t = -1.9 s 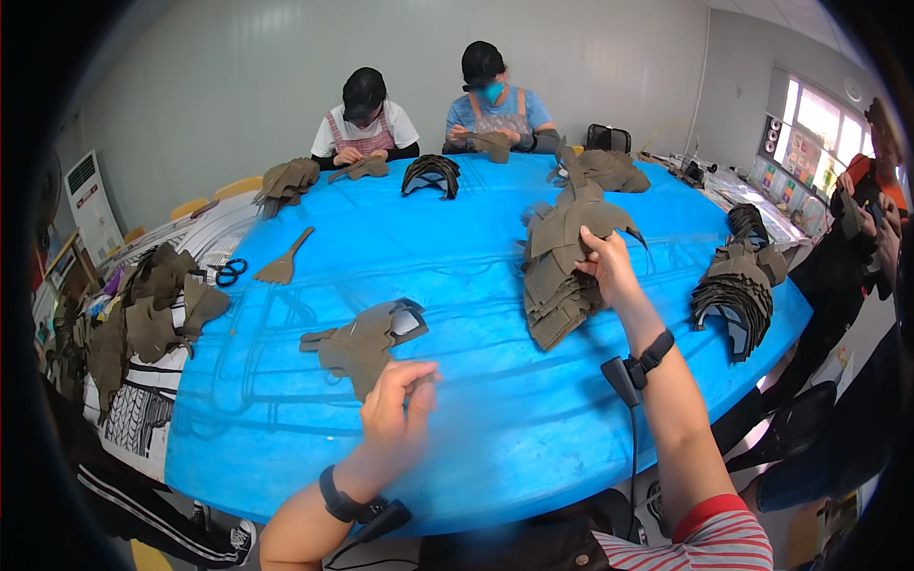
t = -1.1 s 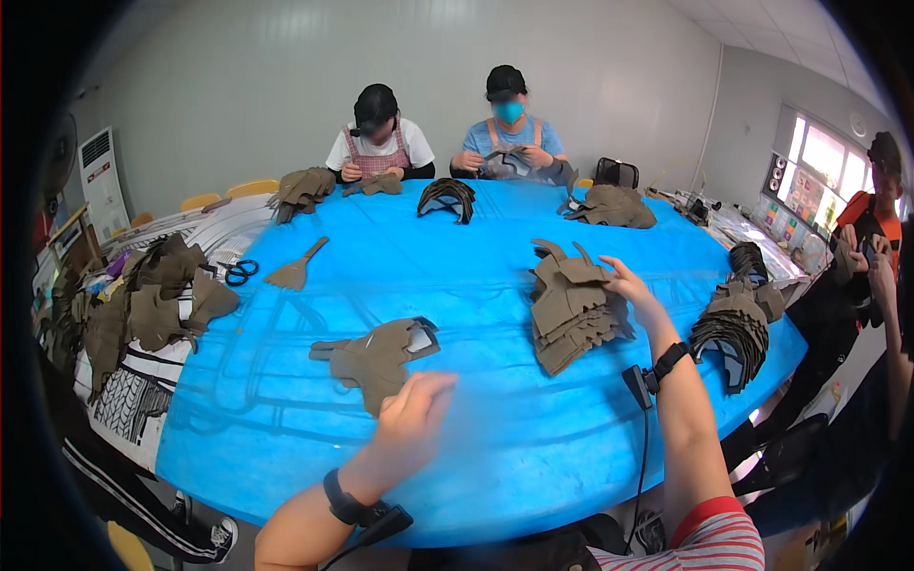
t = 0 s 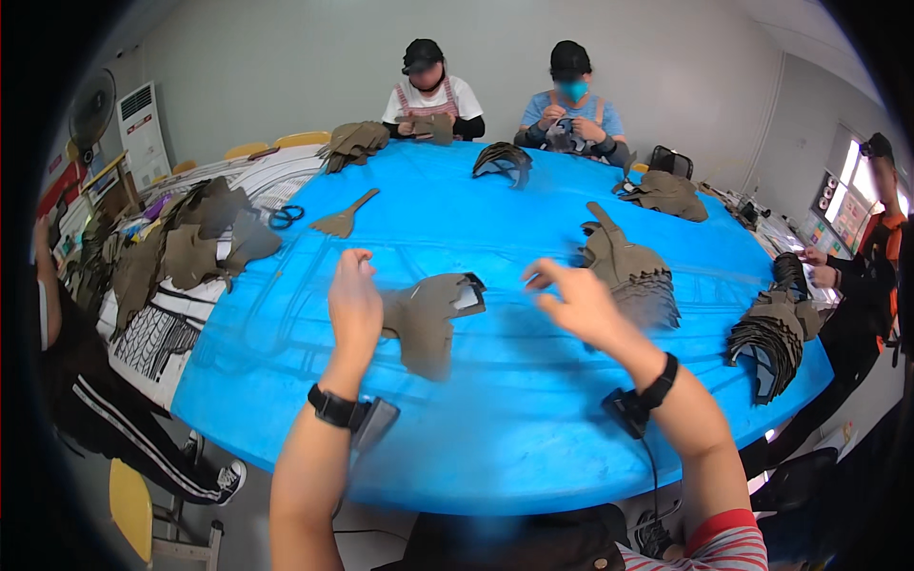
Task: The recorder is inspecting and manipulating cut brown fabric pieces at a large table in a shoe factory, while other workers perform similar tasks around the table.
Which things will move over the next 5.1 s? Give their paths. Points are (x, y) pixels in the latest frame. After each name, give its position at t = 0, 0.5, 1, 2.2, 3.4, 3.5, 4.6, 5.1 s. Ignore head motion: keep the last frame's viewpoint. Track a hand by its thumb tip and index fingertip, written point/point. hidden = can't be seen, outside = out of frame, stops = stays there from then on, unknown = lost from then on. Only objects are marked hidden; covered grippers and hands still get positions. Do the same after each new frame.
brown fabric piece: (426, 314) (488, 218) (625, 246) stops
stack of brown fabric pieces: (136, 276) (136, 276) (136, 276) (136, 276) (136, 276) (136, 276) (125, 269) (110, 223)
left hand: (363, 262)/(368, 253) (332, 279)/(333, 272) (338, 279)/(340, 277) (195, 247)/(198, 266) (151, 279)/(132, 268) (153, 277)/(132, 267) (127, 282)/(113, 272) (97, 235)/(83, 234)
right hand: (538, 303)/(526, 280) (521, 194)/(511, 209) (663, 235)/(650, 238) (398, 499)/(352, 479) (410, 502)/(369, 491) (411, 502)/(370, 490) (403, 501)/(371, 490) (384, 512)/(345, 485)

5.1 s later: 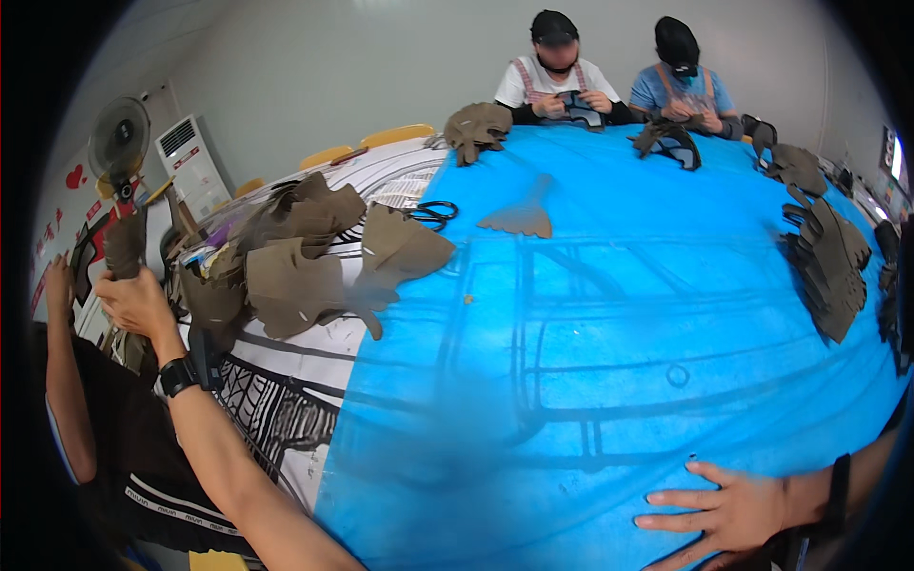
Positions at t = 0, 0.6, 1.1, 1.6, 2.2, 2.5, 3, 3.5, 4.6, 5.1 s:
stack of brown fabric pieces: (131, 254) (323, 4) (859, 309) (844, 385) (825, 404) (821, 412) stops
left hand: (118, 276)/(95, 278) (214, 114)/(93, 181) (792, 335)/(843, 317) (805, 442)/(809, 453) (784, 526)/(773, 504) (796, 534)/(789, 522) (710, 507)/(694, 518) (658, 451)/(652, 457) outside (706, 117)/(708, 90)
right hand: outside outside outside/(590, 568) outside (804, 483)/(812, 467) (815, 472)/(818, 456) (832, 457)/(823, 439) (831, 467)/(837, 426) (869, 380)/(854, 349) (835, 418)/(837, 387)

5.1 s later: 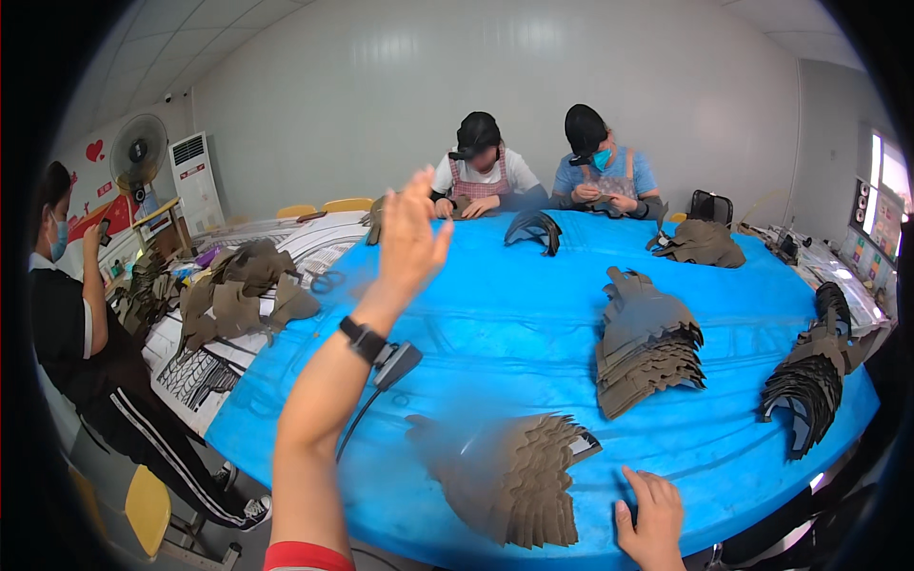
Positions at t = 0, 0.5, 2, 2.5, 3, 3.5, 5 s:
left hand: (447, 224)/(433, 207) (462, 304)/(453, 279) (416, 443)/(412, 409) (360, 478)/(375, 480) (407, 491)/(416, 502) (415, 497)/(406, 511) (471, 473)/(439, 466)
right hand: (625, 503)/(628, 471) (627, 507)/(630, 480) (617, 501)/(616, 491) (595, 471)/(576, 498) (541, 483)/(579, 511) (548, 503)/(604, 516) (532, 491)/(520, 468)

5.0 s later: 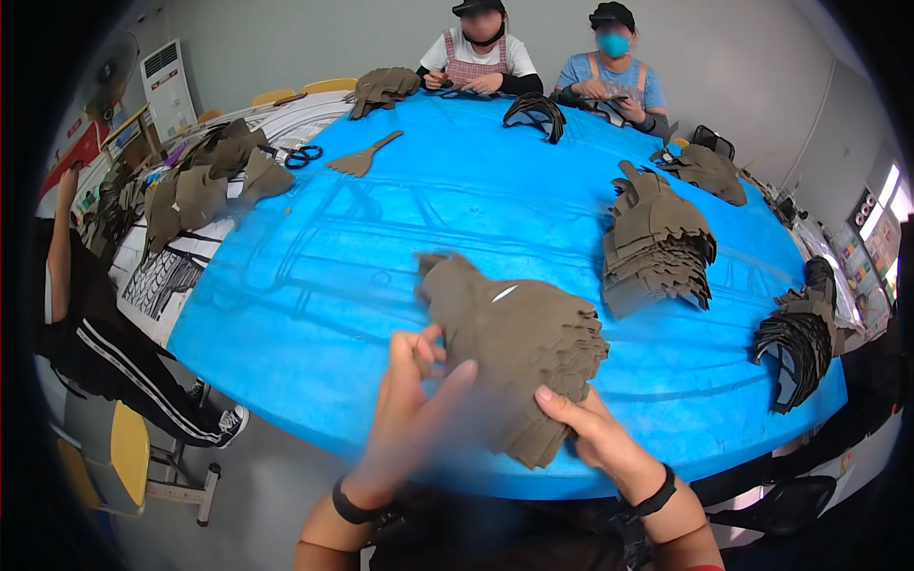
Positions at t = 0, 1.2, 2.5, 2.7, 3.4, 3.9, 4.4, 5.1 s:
stack of brown fabric pieces: (517, 350) (537, 367) (563, 361) (566, 371) (563, 376) (572, 386) (588, 374) (587, 367)
left hand: (466, 367)/(427, 357) (449, 362)/(427, 363) (473, 405)/(450, 420) (475, 408)/(450, 425) (479, 399)/(447, 411) (497, 421)/(447, 412) (553, 449)/(519, 417) (553, 463)/(504, 437)
right hand: (540, 392)/(519, 363) (528, 412)/(508, 401) (571, 387)/(538, 375) (555, 410)/(535, 391) (557, 420)/(544, 383) (550, 437)/(542, 408) (557, 456)/(538, 433) (565, 416)/(564, 404)

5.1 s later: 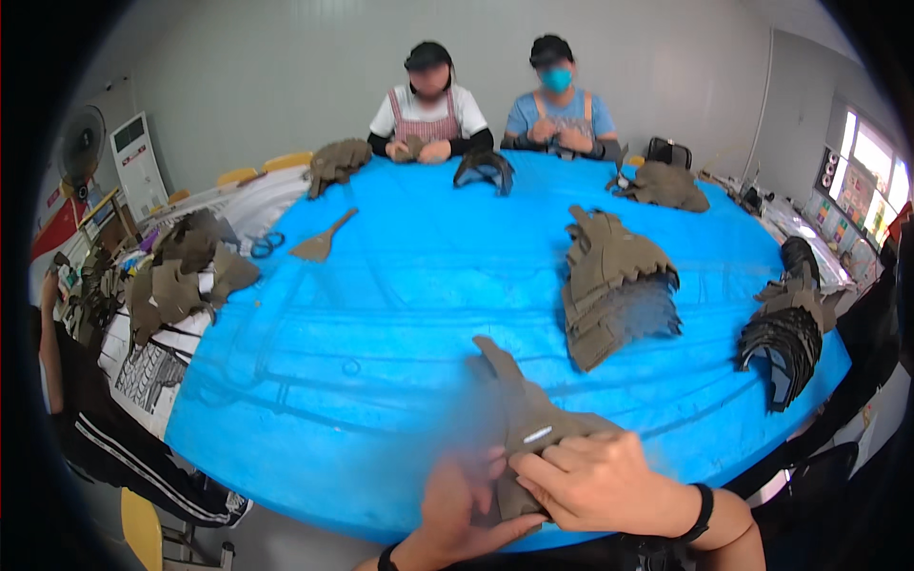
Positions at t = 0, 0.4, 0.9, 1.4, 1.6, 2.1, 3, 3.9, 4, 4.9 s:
left hand: (538, 520)/(484, 505) (539, 524)/(502, 506) (511, 517)/(465, 495) (531, 550)/(483, 482) (547, 533)/(493, 485) (538, 496)/(495, 468) (552, 512)/(485, 479) (427, 476)/(435, 490) (428, 476)/(436, 491) (445, 485)/(446, 498)
right hand: (537, 480)/(533, 470) (524, 504)/(522, 456) (524, 529)/(509, 461) (548, 505)/(505, 479) (543, 493)/(521, 448) (558, 468)/(538, 417) (551, 470)/(535, 427) (561, 478)/(560, 422) (561, 480)/(560, 423) (567, 483)/(558, 430)

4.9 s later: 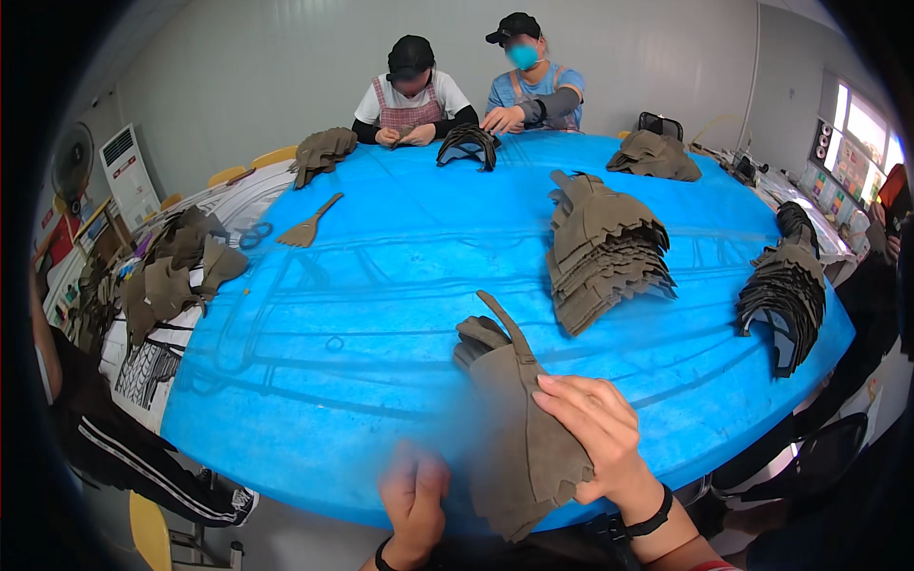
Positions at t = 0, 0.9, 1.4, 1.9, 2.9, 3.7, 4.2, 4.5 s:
stack of brown fabric pieces: (521, 428) (522, 429) (523, 428) (522, 428) (521, 431) (529, 448) stops
left hand: (429, 459)/(432, 475) (453, 461)/(446, 471) (456, 462)/(446, 472) (456, 463)/(446, 472) (448, 461)/(443, 463) (500, 405)/(503, 391) (517, 418)/(517, 401) (518, 424)/(517, 409)
right hand: (561, 456)/(548, 396) (558, 458)/(548, 398) (560, 458)/(549, 398) (559, 458)/(547, 399) (558, 460)/(547, 399) (561, 471)/(554, 414) (558, 480)/(553, 424) (557, 483)/(555, 423)

